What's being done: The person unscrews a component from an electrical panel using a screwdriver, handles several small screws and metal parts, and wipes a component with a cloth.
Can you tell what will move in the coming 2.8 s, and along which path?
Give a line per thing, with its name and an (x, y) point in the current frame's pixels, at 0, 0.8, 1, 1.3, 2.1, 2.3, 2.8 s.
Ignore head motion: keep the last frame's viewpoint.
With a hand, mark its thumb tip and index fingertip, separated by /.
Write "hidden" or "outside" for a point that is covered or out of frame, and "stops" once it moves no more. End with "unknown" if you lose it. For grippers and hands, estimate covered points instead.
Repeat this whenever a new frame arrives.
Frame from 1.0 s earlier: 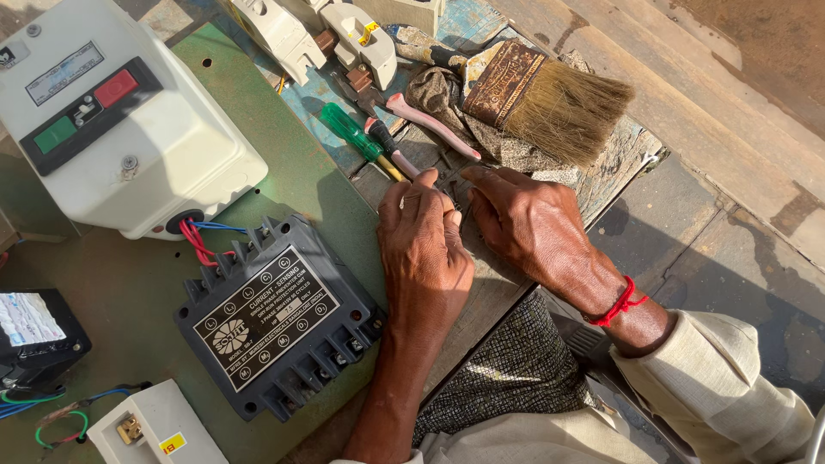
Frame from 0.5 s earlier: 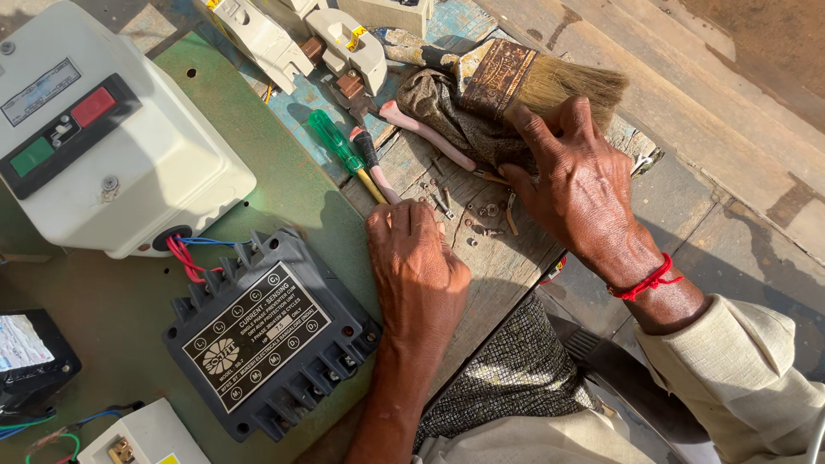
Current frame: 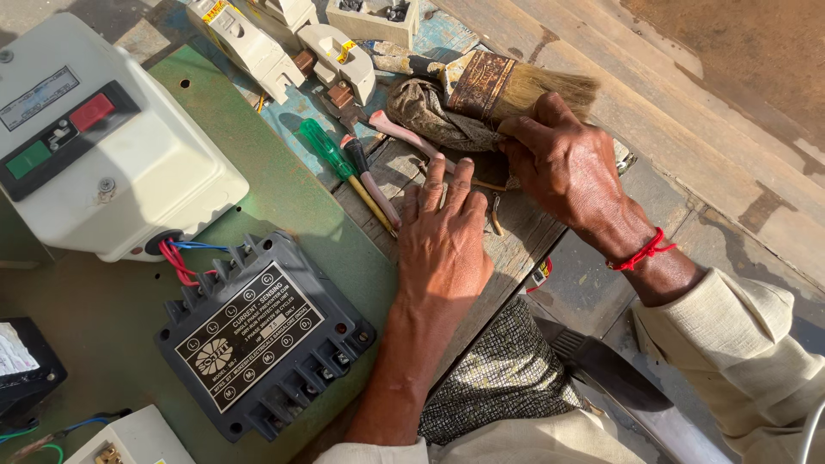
dirty grey-brown cloth rag: (458, 125) (478, 125) (473, 124) (445, 121) (485, 115) (537, 41) (599, 37)
wide paintbrush with rusty ferrule: (485, 86) (485, 86) (485, 86) (470, 76) (397, 3) hidden hidden
left hand: (472, 238)/(470, 206) (463, 231)/(445, 195) (462, 229)/(447, 194) (460, 235)/(446, 191) (464, 229)/(448, 212) (465, 226)/(448, 194) (461, 227)/(445, 192)
right hand: (508, 146)/(504, 127) (523, 117)/(526, 111) (512, 135)/(517, 130) (483, 147)/(500, 101) (496, 80)/(472, 30) outside outside

